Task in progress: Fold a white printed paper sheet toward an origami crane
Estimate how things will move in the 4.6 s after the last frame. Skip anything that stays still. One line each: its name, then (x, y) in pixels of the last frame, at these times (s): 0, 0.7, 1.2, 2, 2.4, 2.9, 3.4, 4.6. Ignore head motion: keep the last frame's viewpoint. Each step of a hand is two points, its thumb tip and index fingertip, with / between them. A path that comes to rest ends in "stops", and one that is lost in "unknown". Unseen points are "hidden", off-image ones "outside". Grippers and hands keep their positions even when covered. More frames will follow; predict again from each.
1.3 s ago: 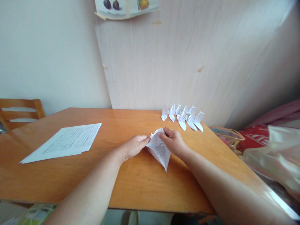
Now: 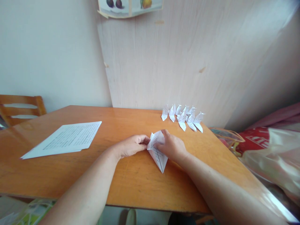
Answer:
left hand: (150, 148)/(154, 145) (151, 146)/(154, 143) (153, 148)/(154, 143) (151, 148)/(153, 145) (150, 149)/(153, 141) (149, 147)/(146, 143) (157, 153)/(152, 145) (153, 153)/(157, 147)
right hand: (157, 144)/(161, 133) (158, 143)/(160, 135) (170, 134)/(169, 138) (169, 147)/(167, 149) (165, 146)/(167, 149) (162, 147)/(164, 146) (160, 147)/(164, 148) (163, 143)/(160, 141)

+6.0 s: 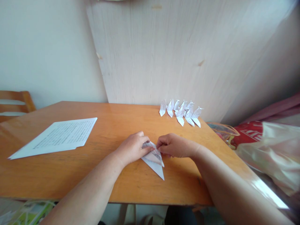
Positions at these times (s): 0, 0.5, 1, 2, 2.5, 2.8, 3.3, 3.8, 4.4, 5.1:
left hand: (153, 148)/(149, 148) (152, 147)/(149, 146) (151, 145)/(150, 145) (149, 145)/(153, 130) (142, 150)/(152, 145) (145, 158)/(152, 157) (150, 166)/(148, 166) (147, 179)/(147, 177) (148, 173)/(151, 169) (147, 172)/(148, 175)
right hand: (163, 151)/(160, 153) (164, 149)/(161, 149) (165, 156)/(161, 154) (158, 150)/(152, 148) (157, 149)/(153, 147) (156, 149)/(153, 148) (156, 149)/(151, 146) stops

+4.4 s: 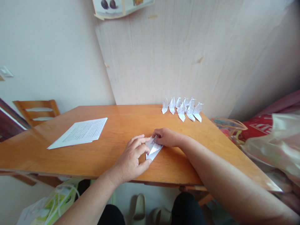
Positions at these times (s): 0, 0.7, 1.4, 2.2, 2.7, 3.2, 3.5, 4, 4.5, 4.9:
left hand: (149, 158)/(150, 155) (147, 157)/(148, 160) (143, 164)/(145, 169) (149, 152)/(155, 152) (151, 155)/(159, 151) (153, 159)/(156, 160) (154, 161)/(155, 160) (155, 160)/(155, 159) (143, 151)/(148, 148) (151, 156)/(151, 147)

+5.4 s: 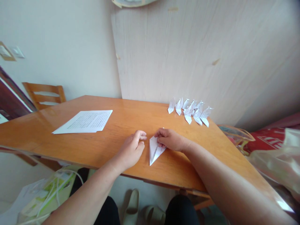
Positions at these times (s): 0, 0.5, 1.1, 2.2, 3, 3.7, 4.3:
partly folded white printed paper: (156, 149) (156, 149) (158, 147) (158, 144) (157, 141) stops
left hand: (142, 142)/(146, 137) (148, 142)/(153, 140) (153, 146)/(157, 147) (155, 148)/(157, 148) (154, 144)/(158, 144) (157, 149)/(159, 144) (157, 150)/(160, 137)
right hand: (160, 142)/(155, 139) (160, 142)/(155, 138) (163, 135)/(161, 133) (165, 140)/(163, 139) (166, 140)/(168, 140) (166, 142)/(168, 140) (168, 140)/(167, 138)

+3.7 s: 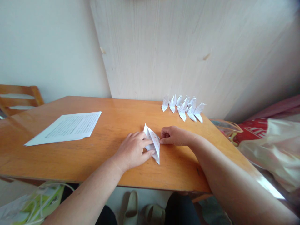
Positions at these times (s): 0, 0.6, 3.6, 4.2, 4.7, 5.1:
left hand: (153, 151)/(155, 146) (153, 153)/(155, 138) (154, 157)/(156, 143) stops
right hand: (162, 142)/(164, 140) (164, 140)/(163, 138) (160, 149)/(155, 136) (161, 150)/(152, 136) unknown

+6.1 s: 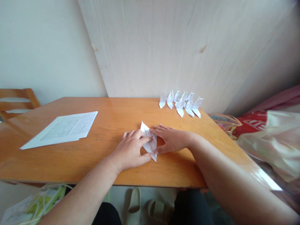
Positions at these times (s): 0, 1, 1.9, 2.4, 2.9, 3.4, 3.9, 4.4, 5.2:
left hand: (151, 156)/(154, 141) (151, 157)/(154, 141) (146, 149)/(155, 142) (146, 149)/(155, 142) (147, 150)/(154, 147) (150, 156)/(149, 152) (152, 160)/(149, 151) stops

